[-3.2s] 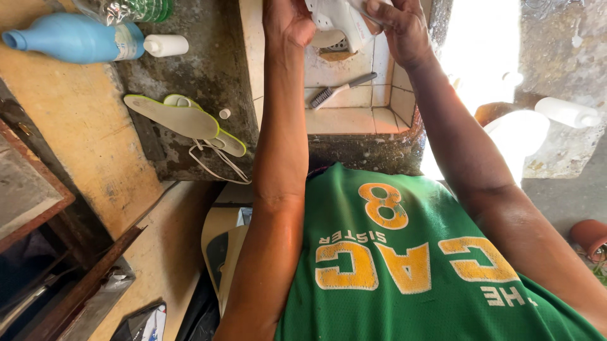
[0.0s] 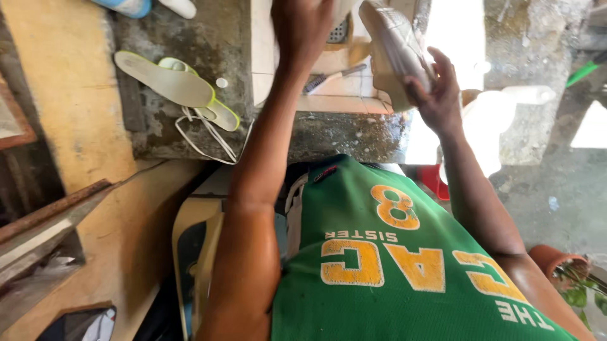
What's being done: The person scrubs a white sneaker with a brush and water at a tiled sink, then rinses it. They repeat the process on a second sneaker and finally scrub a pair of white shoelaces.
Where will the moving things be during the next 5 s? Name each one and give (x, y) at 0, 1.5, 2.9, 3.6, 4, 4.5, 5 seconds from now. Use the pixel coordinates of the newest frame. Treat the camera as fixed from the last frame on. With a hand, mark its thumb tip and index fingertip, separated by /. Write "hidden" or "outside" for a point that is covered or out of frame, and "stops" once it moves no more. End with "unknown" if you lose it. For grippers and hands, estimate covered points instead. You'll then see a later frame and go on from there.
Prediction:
white sneaker: (396, 52) (276, 236) (261, 235) hidden hidden hidden hidden
white sneaker with orange heel patch: (486, 128) (486, 128) (486, 128) (464, 144) (455, 143) (375, 89) (363, 47)
right hand: (406, 79)/(430, 46) (291, 235)/(285, 220) (286, 250)/(272, 238) (482, 176)/(491, 172) (502, 164)/(505, 130) (453, 102)/(408, 93) (379, 87)/(363, 65)

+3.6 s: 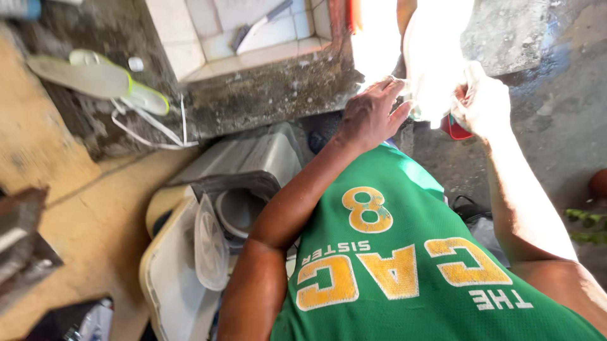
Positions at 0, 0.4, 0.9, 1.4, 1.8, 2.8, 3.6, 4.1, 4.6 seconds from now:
white sneaker with orange heel patch: (436, 55) (391, 50) (253, 6) outside outside outside outside outside outside
left hand: (407, 104)/(400, 85) (409, 129)/(395, 89) (267, 74)/(243, 35) (157, 6)/outside (224, 24)/(217, 4) (243, 29)/(232, 1) (236, 24)/outside (245, 25)/outside (244, 24)/outside
right hand: (453, 86)/(463, 78) (422, 53)/(418, 1) outside outside outside outside outside unknown

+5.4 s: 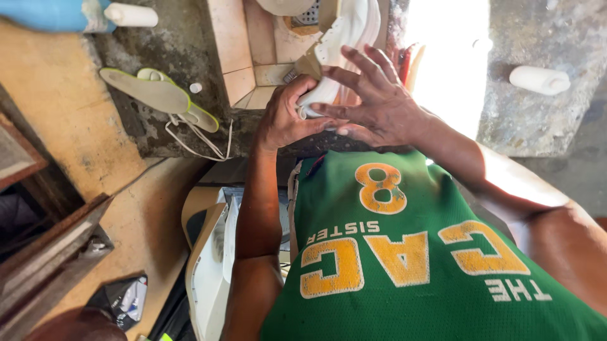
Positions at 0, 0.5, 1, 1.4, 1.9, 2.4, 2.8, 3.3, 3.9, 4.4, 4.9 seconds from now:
white sneaker with orange heel patch: (341, 52) (318, 68) (291, 55) (309, 77) (299, 106) (289, 97) (254, 133) (276, 121) (287, 123) (287, 120) (276, 120)
scrub brush with grey and white handle: hidden hidden (330, 56) (330, 56) (330, 56) (330, 56) (312, 69) (302, 77) (288, 87) (300, 108) (286, 86)
left hand: (332, 124)/(321, 97) (326, 110)/(312, 71) (261, 91)/(265, 47) (262, 107)/(291, 67) (253, 118)/(280, 89) (285, 108)/(261, 84) (260, 128)/(242, 102) (258, 107)/(264, 89) (280, 107)/(272, 88) (280, 106)/(274, 85) (250, 103)/(263, 80)

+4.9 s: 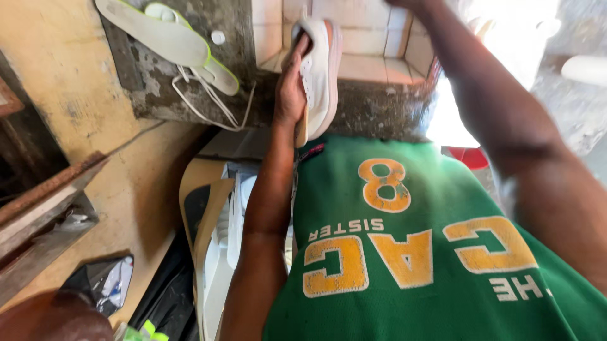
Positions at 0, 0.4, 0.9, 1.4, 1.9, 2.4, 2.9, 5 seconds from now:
white sneaker with orange heel patch: (318, 81) (320, 92) (320, 85) (321, 82) (317, 83) (331, 82) (325, 84) (324, 58)
scrub brush with grey and white handle: (325, 46) (313, 25) (314, 10) (337, 25) (325, 56) outside outside hidden
left hand: (294, 54)/(308, 31) (323, 70)/(311, 34) (330, 83)/(320, 41) (320, 79)/(319, 43) (290, 45)/(321, 36) (323, 61)/(338, 40) (340, 58)/(350, 50) (296, 46)/(314, 56)
right hand: outside (329, 58)/(328, 13) (326, 21)/outside (344, 47)/(338, 3) (363, 66)/(327, 36) (369, 2)/outside (372, 0)/outside unknown

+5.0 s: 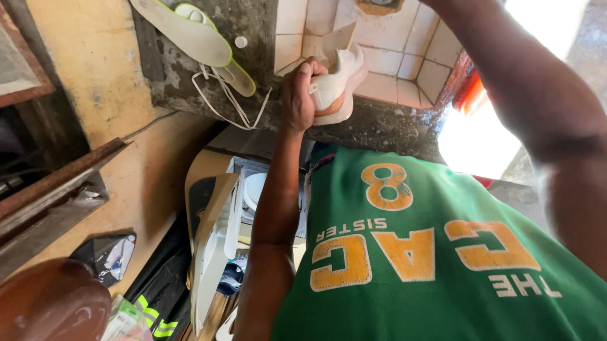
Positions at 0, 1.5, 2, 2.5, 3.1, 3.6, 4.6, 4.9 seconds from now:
white sneaker with orange heel patch: (332, 81) (331, 70) (322, 76) (335, 82) (336, 65) (361, 73) outside outside
scrub brush with grey and white handle: hidden (392, 31) outside (428, 14) (397, 91) (428, 63) outside outside
left hand: (307, 67)/(324, 76) (265, 44)/(290, 68) (249, 55)/(273, 80) (333, 88)/(335, 79) (364, 111)/(363, 90) (367, 112)/(361, 93) outside outside

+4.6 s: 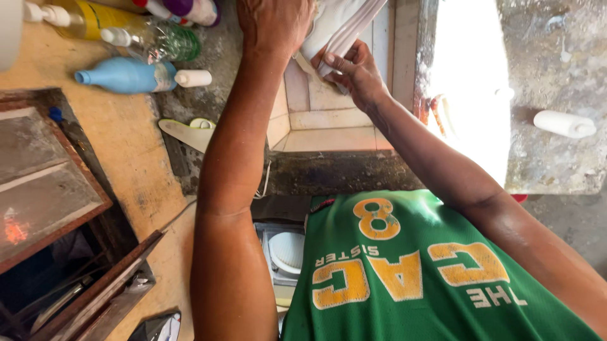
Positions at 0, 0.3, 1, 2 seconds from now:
white sneaker with orange heel patch: (340, 28) (327, 26) (291, 35) (296, 25)
scrub brush with grey and white handle: (343, 89) (329, 61) stops
left hand: outside/(289, 4) (301, 2)/outside (288, 53)/(283, 46) (358, 26)/(349, 19)
right hand: (325, 55)/(339, 37) (301, 48)/(314, 39) outside outside/(321, 8)

